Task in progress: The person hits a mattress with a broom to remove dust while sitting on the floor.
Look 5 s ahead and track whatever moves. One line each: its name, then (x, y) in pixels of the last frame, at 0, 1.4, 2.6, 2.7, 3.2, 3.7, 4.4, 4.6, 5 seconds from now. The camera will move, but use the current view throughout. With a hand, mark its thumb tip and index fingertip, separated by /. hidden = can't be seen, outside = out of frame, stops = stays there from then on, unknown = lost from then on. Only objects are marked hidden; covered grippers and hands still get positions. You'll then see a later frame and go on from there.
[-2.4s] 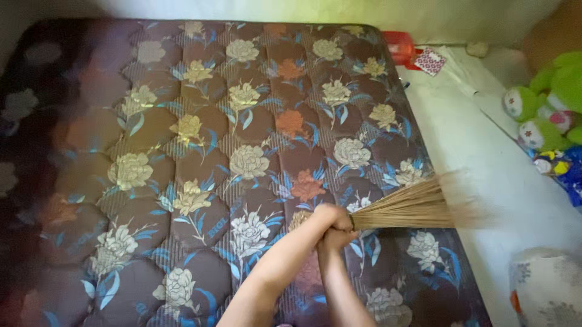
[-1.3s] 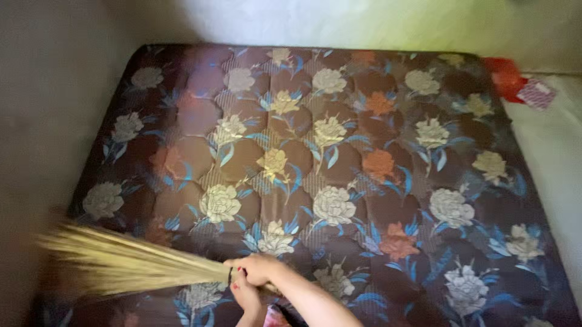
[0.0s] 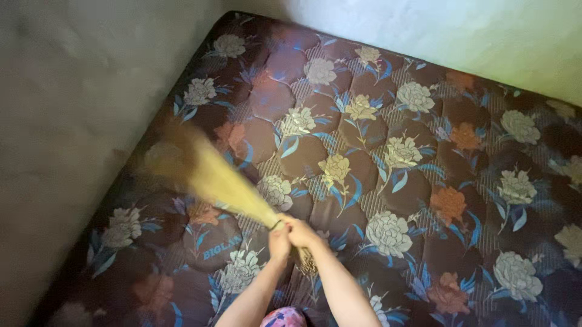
straw stick broom: (236, 193) (312, 171) (402, 188) (493, 217) (437, 163) (364, 165) (534, 211) (480, 156) (294, 99)
left hand: (287, 224)/(291, 226) (354, 246)/(357, 244) (402, 241)/(401, 240) (443, 249)/(437, 246) (412, 235)/(406, 231) (392, 219)/(396, 220) (473, 257)/(462, 251) (438, 239)/(438, 239) (315, 187)/(311, 183)
right hand: (287, 231)/(277, 216) (339, 245)/(342, 230) (406, 237)/(398, 234) (437, 243)/(441, 240) (439, 223)/(412, 219) (389, 228)/(386, 209) (462, 247)/(484, 253) (422, 226)/(450, 225) (307, 187)/(320, 165)

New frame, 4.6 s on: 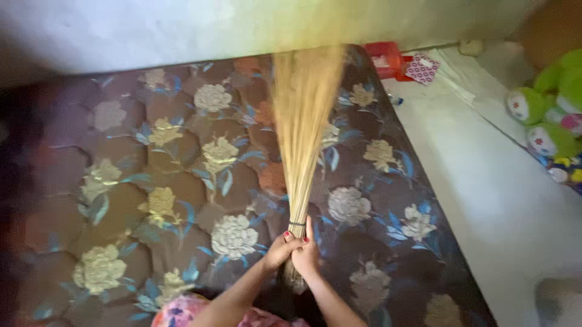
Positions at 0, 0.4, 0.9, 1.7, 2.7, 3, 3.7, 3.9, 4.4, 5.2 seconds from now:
straw stick broom: (301, 154) (105, 188) (184, 185) (39, 192) (192, 155) (163, 150) (346, 194) (392, 213) (153, 206) (402, 221)
left hand: (302, 242)/(306, 241) (176, 257)/(173, 254) (200, 229)/(204, 225) (116, 240)/(106, 228) (164, 221)/(163, 208) (143, 226)/(150, 209) (327, 253)/(329, 247) (348, 244)/(337, 233) (249, 267)/(258, 254) (341, 259)/(333, 251)
right hand: (290, 236)/(314, 220) (159, 267)/(167, 236) (195, 230)/(187, 222) (93, 230)/(101, 204) (182, 195)/(197, 188) (150, 203)/(178, 180) (321, 223)/(328, 218) (357, 217)/(370, 217) (210, 253)/(212, 226) (359, 232)/(382, 238)

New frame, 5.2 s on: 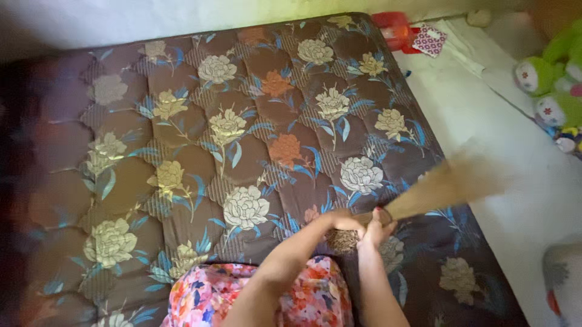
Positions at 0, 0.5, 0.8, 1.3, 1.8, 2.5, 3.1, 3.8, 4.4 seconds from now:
straw stick broom: (418, 198) (214, 134) (223, 137) (402, 131) (204, 128) (366, 136) (175, 201) (363, 153) (85, 266)
left hand: (360, 237)/(350, 229) (286, 203)/(283, 195) (283, 189)/(283, 186) (353, 177)/(345, 178) (272, 187)/(276, 185) (319, 185)/(310, 186) (272, 242)/(273, 237) (313, 206)/(312, 199) (181, 283)/(192, 274)
right hand: (376, 210)/(398, 216) (254, 190)/(258, 161) (262, 182)/(263, 161) (362, 152)/(382, 156) (245, 173)/(245, 154) (324, 163)/(345, 159) (241, 238)/(239, 219) (335, 187)/(347, 180) (176, 283)/(159, 261)

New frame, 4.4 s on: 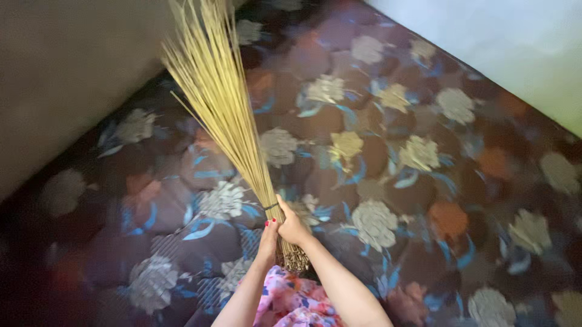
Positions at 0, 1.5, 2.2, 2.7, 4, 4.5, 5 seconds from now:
straw stick broom: (241, 145) (320, 169) outside (397, 184) outside (502, 282) (310, 131)
left hand: (273, 219)/(282, 220) (330, 261)/(336, 252) outside (364, 298)/(372, 280) outside outside/(407, 318) (321, 240)/(319, 224)
right hand: (275, 220)/(279, 193) (317, 228)/(327, 220) outside (366, 256)/(380, 245) outside (415, 298)/(435, 300) (306, 228)/(317, 211)

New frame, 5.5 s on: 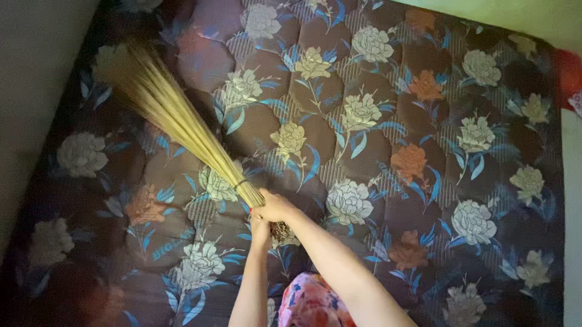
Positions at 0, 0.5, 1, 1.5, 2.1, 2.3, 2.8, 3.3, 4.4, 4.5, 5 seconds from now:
straw stick broom: (202, 147) (328, 135) (484, 241) (561, 261) (453, 147) (396, 127) (303, 157) (175, 257) (450, 246) (492, 299) (402, 193)
left hand: (270, 209)/(267, 204) (336, 220)/(334, 212) (417, 267)/(406, 253) (471, 302)/(456, 272) (443, 253)/(417, 215) (408, 226)/(382, 201) (368, 245)/(340, 225) (288, 288)/(279, 281) outside/(393, 310) outside/(405, 307) (368, 274)/(378, 270)
right hand: (254, 212)/(260, 189) (327, 204)/(325, 200) (431, 245)/(414, 239) (484, 275)/(471, 266) (414, 221)/(414, 202) (373, 190)/(369, 181) (331, 223)/(325, 210) (255, 291)/(246, 269) (417, 279)/(419, 281) (460, 292)/(458, 291) (380, 263)/(385, 252)

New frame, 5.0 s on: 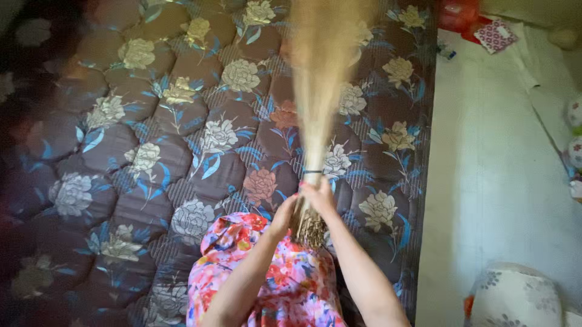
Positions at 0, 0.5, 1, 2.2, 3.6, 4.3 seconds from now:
straw stick broom: (317, 118) (250, 163) (413, 182) (165, 253) (96, 325) (141, 125)
left hand: (294, 196)/(306, 196) (299, 213)/(313, 217) (347, 208)/(344, 202) (214, 275)/(214, 269) (165, 268)/(164, 264) (185, 272)/(160, 270)
right hand: (302, 185)/(310, 177) (283, 209)/(288, 198) (374, 189)/(373, 197) (211, 275)/(207, 263) (142, 280)/(134, 274) (164, 156)/(166, 134)

